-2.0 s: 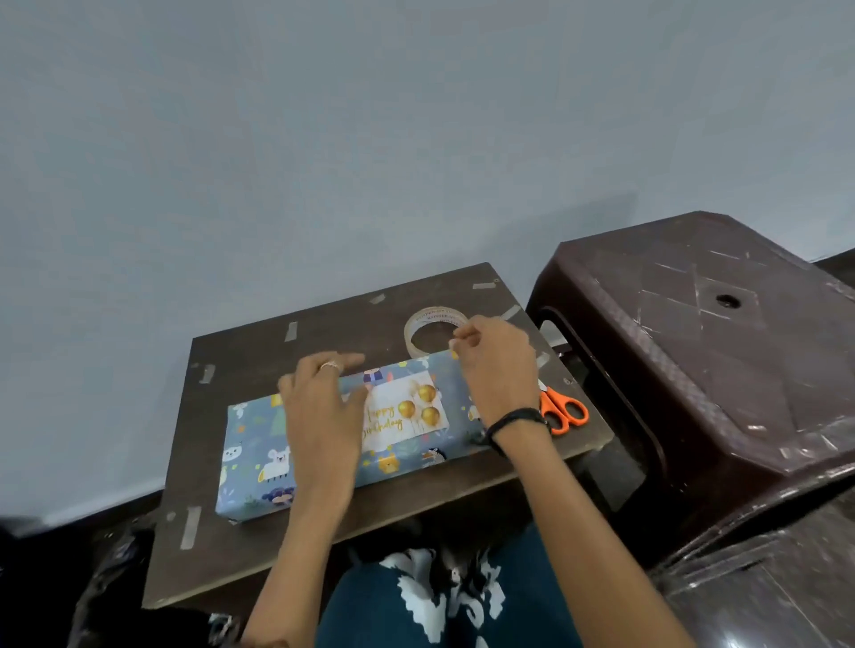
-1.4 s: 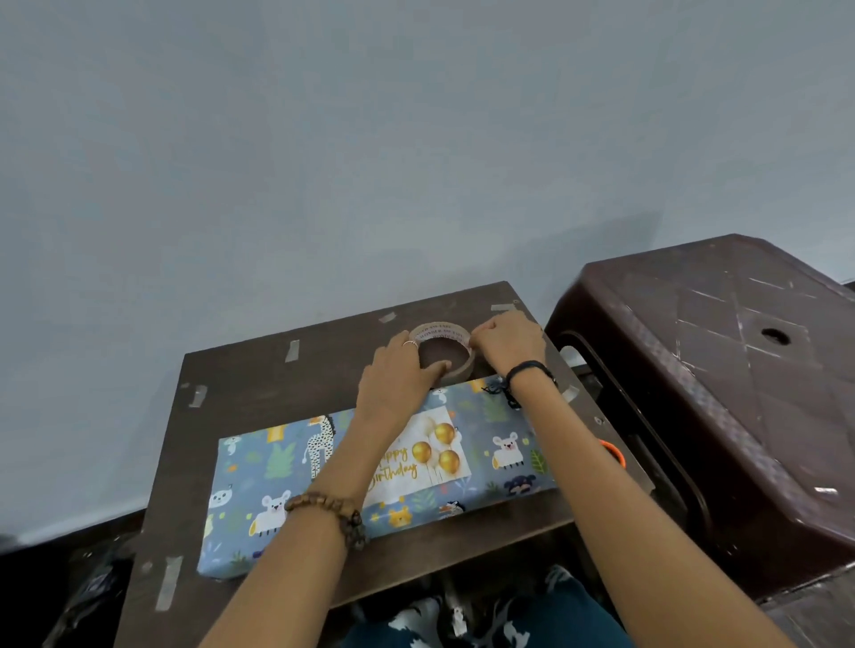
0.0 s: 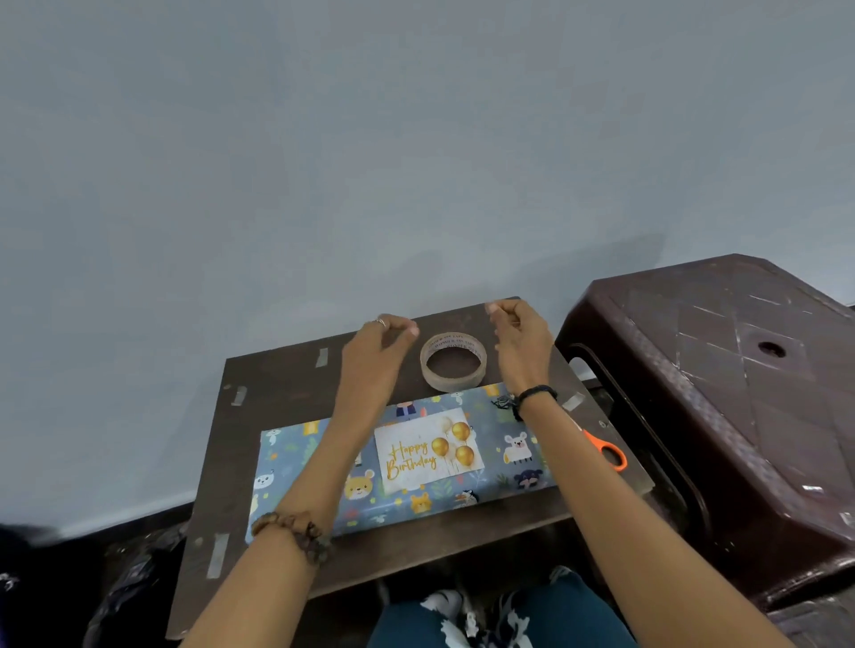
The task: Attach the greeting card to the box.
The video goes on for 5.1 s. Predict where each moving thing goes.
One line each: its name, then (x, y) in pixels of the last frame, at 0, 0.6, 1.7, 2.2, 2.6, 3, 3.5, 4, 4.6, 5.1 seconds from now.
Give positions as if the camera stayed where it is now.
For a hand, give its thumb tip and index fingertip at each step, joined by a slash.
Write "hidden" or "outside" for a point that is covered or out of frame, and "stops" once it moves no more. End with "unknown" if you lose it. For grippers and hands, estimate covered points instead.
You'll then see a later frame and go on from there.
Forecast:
Happy Birthday greeting card: (429, 450) hidden (431, 435) (429, 441) (436, 444) (433, 434) (396, 427) (410, 442) (400, 442) (392, 443)
strip of clear tape: (489, 310) (446, 415) (433, 440) (440, 439) (438, 440) (435, 435) hidden hidden hidden hidden
left hand: (414, 320)/(418, 322) (421, 441)/(434, 472) (424, 427)/(433, 435) (429, 434)/(435, 433) (426, 431)/(433, 421) (433, 436)/(429, 411) (397, 432)/(403, 425) (402, 455)/(418, 426) (371, 449)/(361, 427) (362, 448)/(360, 412)
right hand: (491, 303)/(485, 311) (513, 378)/(499, 375) (449, 440)/(439, 437) (442, 434)/(443, 426) (437, 431)/(446, 407) (432, 423)/(455, 422) (449, 401)/(449, 401) (421, 408)/(420, 399) (422, 422)/(438, 385) (422, 421)/(430, 375)

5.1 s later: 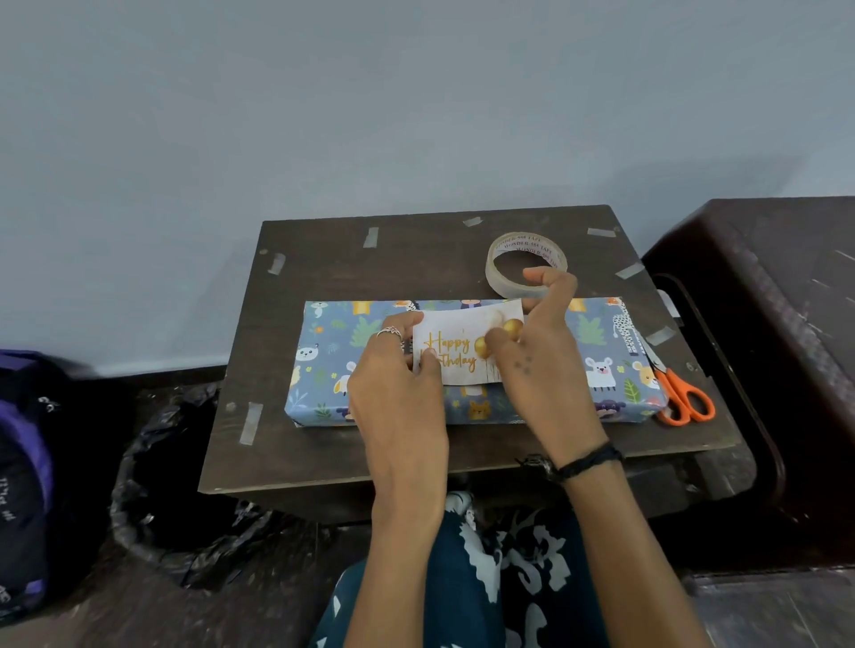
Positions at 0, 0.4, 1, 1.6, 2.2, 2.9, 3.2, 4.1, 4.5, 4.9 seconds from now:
Happy Birthday greeting card: (465, 345) (462, 347) (462, 351) (462, 358) (465, 369) (465, 369) (465, 369) (459, 340) stops
blue gift-wrapped box: (470, 363) (470, 363) (470, 363) (470, 363) (470, 363) (470, 363) (470, 363) (453, 328) (448, 347) (450, 347)
roll of clear tape: (526, 263) (526, 263) (526, 263) (526, 263) (524, 267) (547, 272) stops
left hand: (420, 345)/(423, 304) (418, 346)/(418, 310) (422, 355)/(432, 345) (419, 359)/(424, 388) (489, 289)/(484, 288) (424, 331)/(418, 280) (399, 322)/(372, 270) (339, 370)/(288, 330) (331, 349)/(305, 343) (435, 376)/(414, 318)
right hand: (494, 328)/(518, 274) (496, 330)/(518, 270) (502, 346)/(487, 331) (479, 363)/(467, 359) (535, 283)/(535, 256) (441, 388)/(453, 337) (544, 353)/(547, 316) (573, 363)/(629, 303) (567, 365)/(618, 314) (477, 364)/(487, 320)

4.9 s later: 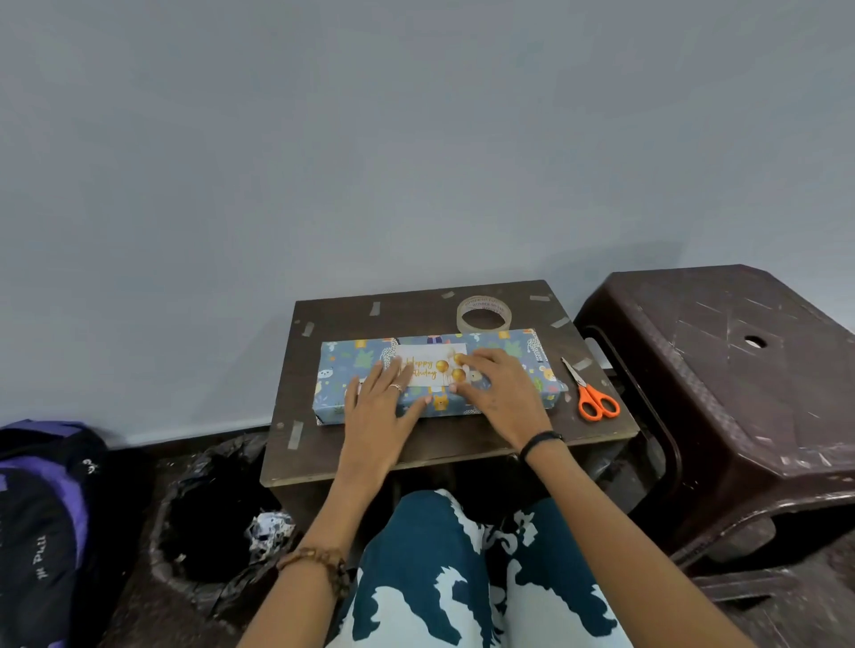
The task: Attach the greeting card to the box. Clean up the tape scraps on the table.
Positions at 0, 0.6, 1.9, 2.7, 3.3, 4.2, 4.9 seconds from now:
roll of clear tape: (484, 314) (484, 314) (478, 316) (656, 279) (671, 296) stops
orange-handled scissors: (590, 397) (590, 397) (590, 397) (590, 397) (590, 397) (686, 344) (704, 366)
left hand: (424, 389)/(409, 353) (423, 392)/(410, 361) (457, 315)/(452, 325) (631, 285)/(643, 271) (592, 343)/(601, 353) (680, 357)/(698, 335) (591, 357)/(595, 323)
right hand: (452, 381)/(458, 354) (456, 375)/(458, 358) (498, 310)/(509, 321) (685, 288)/(669, 298) (630, 336)/(620, 338) (699, 344)/(689, 335) (662, 344)/(642, 326)

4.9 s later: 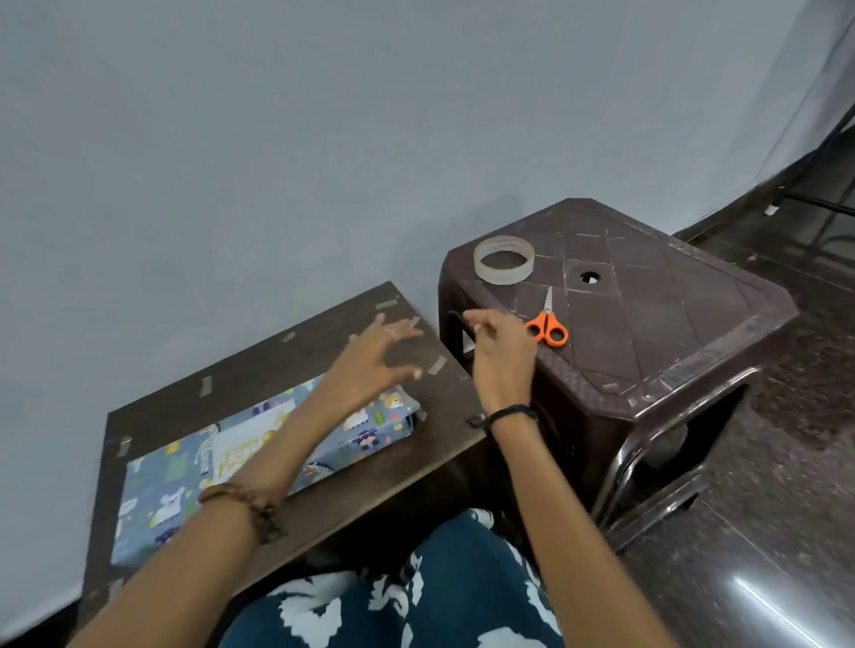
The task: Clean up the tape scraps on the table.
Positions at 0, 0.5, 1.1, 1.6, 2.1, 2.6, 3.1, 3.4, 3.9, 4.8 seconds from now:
Happy Birthday greeting card: (247, 441) (247, 441) (247, 441) (247, 441) (247, 441) (256, 431) (239, 352) (232, 357) stops
blue gift-wrapped box: (261, 461) (261, 461) (261, 461) (261, 461) (262, 456) (266, 439) (244, 365) (239, 371) stops
tape scrap: (437, 365) (437, 365) (437, 365) (437, 365) (437, 365) (437, 365) (437, 365) (437, 365) (437, 365) (411, 351)
left hand: (424, 366)/(422, 324) (386, 464)/(410, 394) (383, 437)/(402, 393) (384, 440)/(404, 390) (386, 470)/(399, 376) (276, 483)/(262, 385) (257, 400)/(239, 327) (257, 398)/(237, 333) (403, 406)/(394, 370) (395, 337)/(392, 308)
right hand: (489, 324)/(467, 310) (438, 433)/(429, 399) (417, 461)/(421, 411) (413, 473)/(420, 408) (405, 454)/(408, 410) (328, 446)/(393, 372) (302, 363)/(360, 308) (301, 380)/(360, 315) (429, 380)/(444, 350) (420, 342)/(411, 348)

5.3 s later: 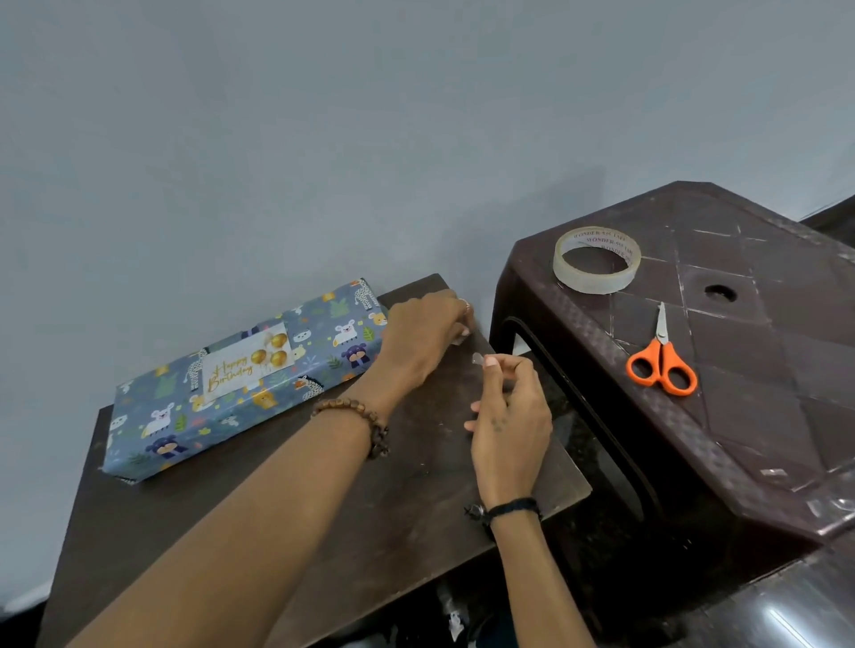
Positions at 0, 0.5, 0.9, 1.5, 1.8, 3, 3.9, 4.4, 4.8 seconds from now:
tape scrap: (478, 359) (449, 348) (450, 291) hidden hidden hidden hidden hidden hidden
tape scrap: (460, 337) (398, 348) (398, 350) (400, 356) (401, 356) (380, 360) hidden hidden hidden
tape scrap: (432, 302) (432, 302) (432, 302) (432, 302) (430, 305) (408, 347) (342, 585) (335, 579) (328, 576)
left hand: (462, 313)/(466, 319) (396, 360)/(393, 340) (390, 365)/(391, 344) (387, 365)/(392, 339) (388, 365)/(392, 343) (365, 373)/(374, 355) (321, 593)/(340, 595) (307, 589)/(318, 570) (311, 597)/(297, 558)
right hand: (491, 357)/(479, 365) (446, 352)/(447, 337) (432, 314)/(443, 281) (456, 299)/(466, 273) (449, 300)/(458, 278) (415, 347)/(431, 332) (341, 594)/(311, 599) (327, 601)/(346, 553) (315, 618)/(343, 528)

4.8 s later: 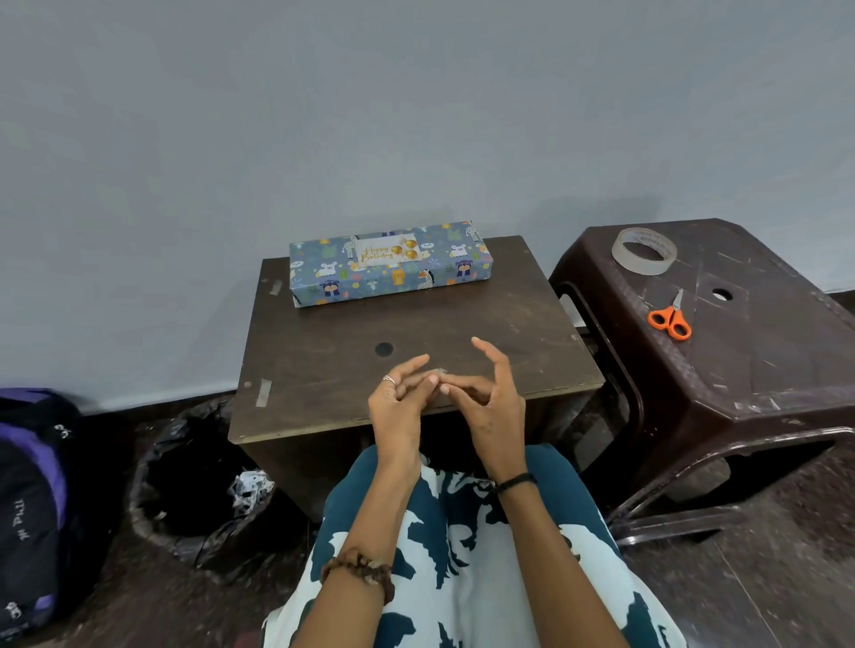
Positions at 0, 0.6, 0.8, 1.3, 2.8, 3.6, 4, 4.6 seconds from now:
tape scrap: (440, 377) (435, 380) (441, 379) (399, 368) (191, 375) hidden hidden hidden
left hand: (435, 378)/(429, 357) (433, 381)/(428, 358) (433, 383)/(435, 358) (397, 371)/(377, 340) (187, 383)/(180, 373) (195, 445)/(192, 445) (201, 370)/(203, 360) (241, 407)/(235, 390)
right hand: (442, 383)/(471, 340) (440, 391)/(453, 351) (450, 377)/(468, 348) (408, 371)/(403, 362) (174, 364)/(174, 370) (178, 412)/(181, 425) (205, 351)/(183, 354) (266, 383)/(268, 389)

